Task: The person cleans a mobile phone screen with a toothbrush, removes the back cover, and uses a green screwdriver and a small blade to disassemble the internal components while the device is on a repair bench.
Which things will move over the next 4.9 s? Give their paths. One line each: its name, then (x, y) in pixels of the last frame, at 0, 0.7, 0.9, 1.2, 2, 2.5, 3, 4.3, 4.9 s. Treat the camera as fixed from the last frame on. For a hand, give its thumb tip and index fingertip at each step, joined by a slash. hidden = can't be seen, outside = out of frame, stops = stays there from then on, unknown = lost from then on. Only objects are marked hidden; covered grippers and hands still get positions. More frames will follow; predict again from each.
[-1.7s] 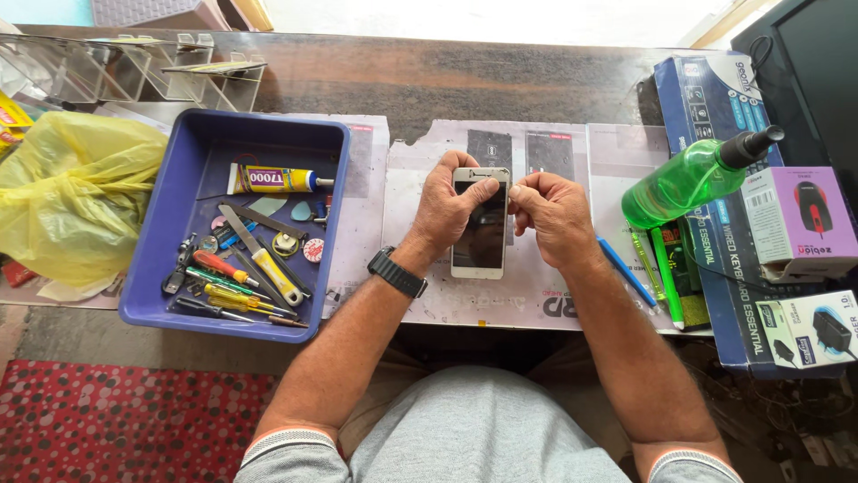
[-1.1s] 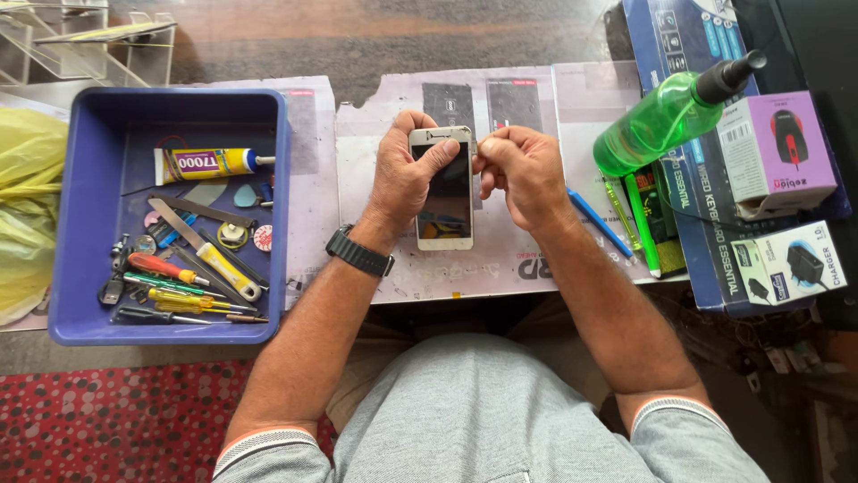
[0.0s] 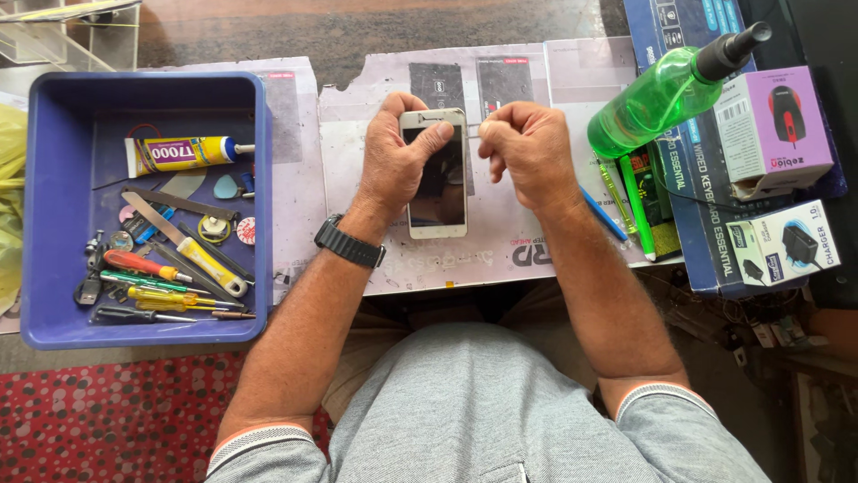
white smartphone: (436, 174) (436, 165) (438, 166) (440, 155) (436, 152) (453, 150) (453, 155) (450, 156) (482, 163)
blue plastic tray of tools: (147, 205) (147, 205) (147, 205) (147, 205) (147, 205) (147, 205) (147, 205) (286, 140) outside
small SIM card tray: (473, 130) (505, 112) (501, 110) (492, 105) stops
left hand: (449, 123)/(428, 121) (444, 117)/(425, 113) (443, 118)/(426, 112) (426, 107)/(419, 99) (423, 110)/(411, 105) (408, 125)/(425, 101) (405, 133)/(422, 112) (372, 147)/(374, 150) (477, 65)/(489, 55)
right hand: (476, 118)/(476, 126) (517, 104)/(515, 112) (520, 88)/(522, 103) (462, 155)/(460, 143) (428, 212)/(469, 108) (452, 201)/(451, 98) (454, 208)/(459, 115) (441, 202)/(470, 115) (462, 207)/(516, 109)

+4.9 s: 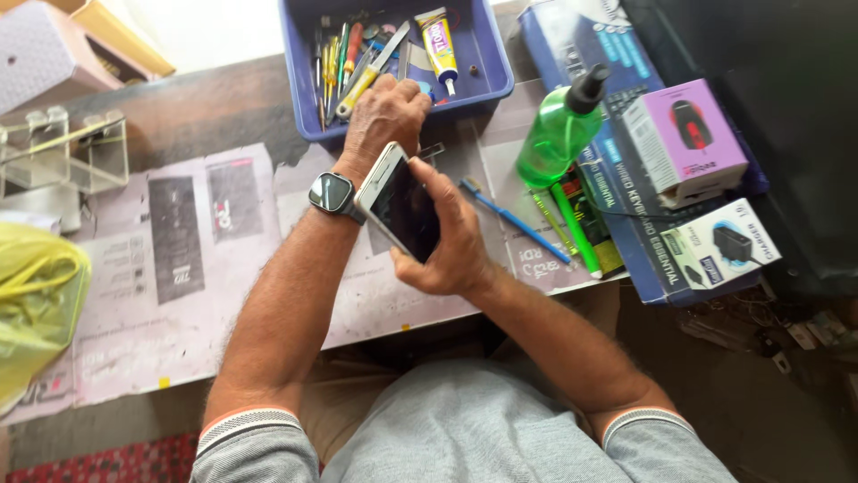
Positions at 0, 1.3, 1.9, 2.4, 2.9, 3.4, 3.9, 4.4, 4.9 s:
white smartphone: (401, 205) (387, 221) (399, 257) (414, 258) (418, 260) (418, 259) (419, 259) (410, 251) (411, 246)
blue plastic tray of tools: (393, 47) (416, 148) stops
left hand: (414, 113)/(424, 102) (345, 195)/(358, 156) (373, 237)/(381, 208) (369, 247)/(397, 204) (376, 249)/(398, 211) (377, 245)/(400, 217) (376, 247)/(399, 216) (385, 238)/(393, 205) (385, 239)/(394, 198)
right hand: (395, 246)/(416, 154) (384, 270)/(393, 181) (403, 299)/(406, 230) (414, 309)/(424, 220) (415, 310)/(427, 221) (416, 310)/(426, 223) (416, 309)/(426, 223) (399, 300)/(421, 214) (401, 296)/(422, 211)

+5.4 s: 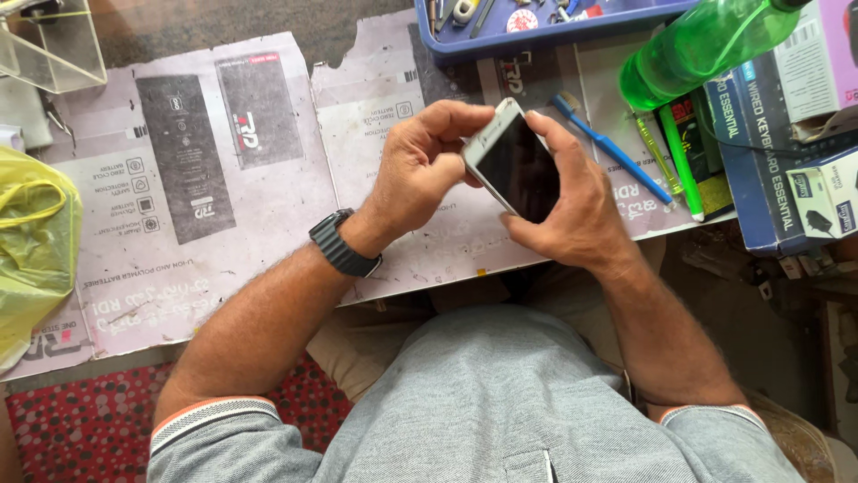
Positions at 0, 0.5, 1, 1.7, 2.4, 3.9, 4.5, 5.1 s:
white smartphone: (516, 164) (515, 184) (509, 199) (496, 139) (492, 141) (498, 135) (494, 132) (490, 133)
left hand: (459, 159)/(491, 117) (464, 187)/(501, 137) (459, 185)/(488, 168) (455, 145)/(463, 83) (469, 150)/(477, 92) (457, 135)/(479, 91) (463, 145)/(478, 90) (471, 147)/(481, 112)
right hand: (507, 215)/(537, 115) (517, 216)/(519, 138) (531, 217)/(507, 161) (470, 202)/(513, 89) (486, 164)/(515, 84) (470, 192)/(517, 76) (463, 190)/(514, 73) (460, 190)/(510, 76)

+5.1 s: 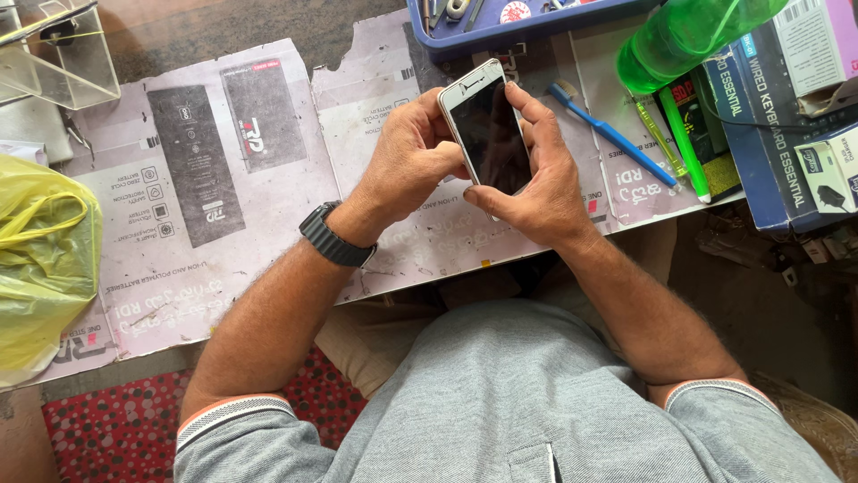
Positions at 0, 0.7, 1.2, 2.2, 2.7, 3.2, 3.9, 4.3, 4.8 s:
white smartphone: (488, 134) (489, 131) (483, 125) (498, 96) (482, 99) (490, 91) (498, 93) (496, 103) (488, 114)
left hand: (470, 149)/(479, 114) (463, 150)/(474, 93) (465, 149)/(482, 99) (479, 179)/(484, 84) (479, 173)/(476, 90) (469, 177)/(467, 91) (463, 180)/(460, 107) (461, 187)/(452, 119) (454, 187)/(448, 114)
right hand: (460, 192)/(504, 78) (451, 189)/(503, 62) (455, 171)/(495, 56) (466, 139)/(526, 41) (464, 156)/(521, 62) (472, 143)/(523, 53) (479, 133)/(529, 61) (468, 139)/(530, 57) (480, 147)/(508, 78)

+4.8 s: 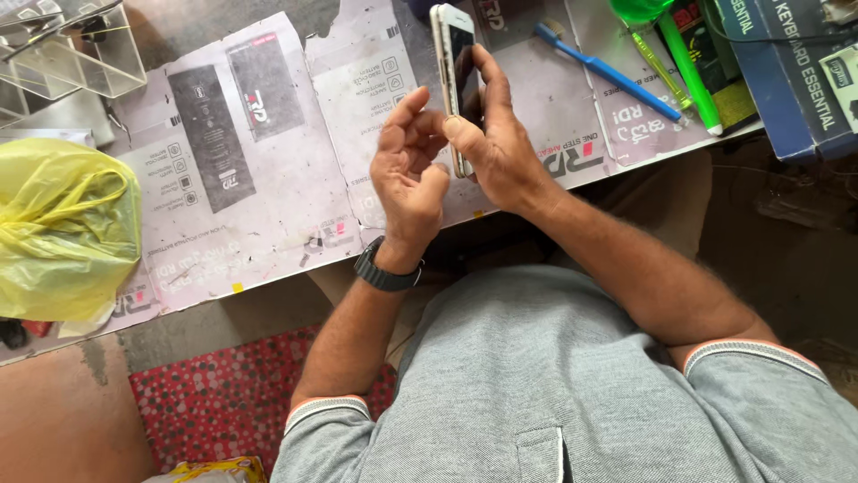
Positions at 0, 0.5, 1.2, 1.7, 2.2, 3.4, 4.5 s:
white smartphone: (459, 87) (434, 135) (432, 145) (451, 72) (461, 76) (455, 79) (446, 117)
phone back cover: hidden hidden (416, 151) (439, 76) (446, 80) (442, 81) (435, 125)
left hand: (434, 165)/(418, 92) (428, 149)/(410, 48) (417, 159)/(402, 63) (437, 179)/(420, 113) (442, 163)/(425, 109) (455, 174)/(438, 106) (439, 134)/(422, 52)
right hand: (451, 122)/(480, 47) (450, 199)/(442, 84) (457, 195)/(431, 94) (457, 105)/(465, 44) (454, 100)/(478, 48) (455, 113)/(476, 42) (454, 173)/(451, 78)

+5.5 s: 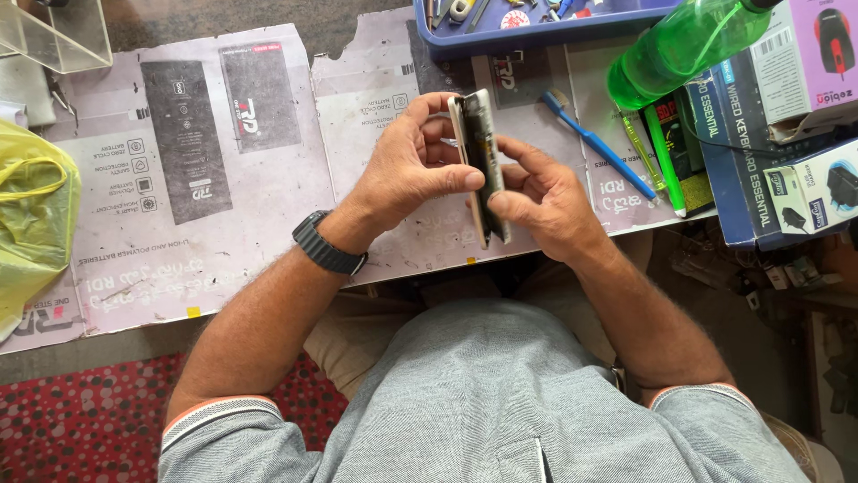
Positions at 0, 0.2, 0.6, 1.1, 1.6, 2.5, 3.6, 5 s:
white smartphone: (491, 164) (498, 159) (504, 149) (512, 150) (515, 162) (460, 200) (443, 183) (431, 248)
phone back cover: (468, 168) (465, 166) (460, 162) (444, 164) (379, 161) (326, 162) (322, 155) (301, 155)
left hand: (479, 178)/(466, 102) (473, 176)/(468, 103) (468, 166)/(462, 105) (431, 137)/(446, 119) (372, 131)/(363, 102) (316, 134)/(288, 99) (313, 130)/(286, 100) (285, 129)/(258, 115)
right hand: (490, 198)/(480, 133) (507, 186)/(490, 127) (519, 176)/(493, 142) (533, 169)/(503, 137) (538, 178)/(511, 156) (470, 227)/(481, 155) (452, 186)/(470, 136) (470, 250)/(472, 249)

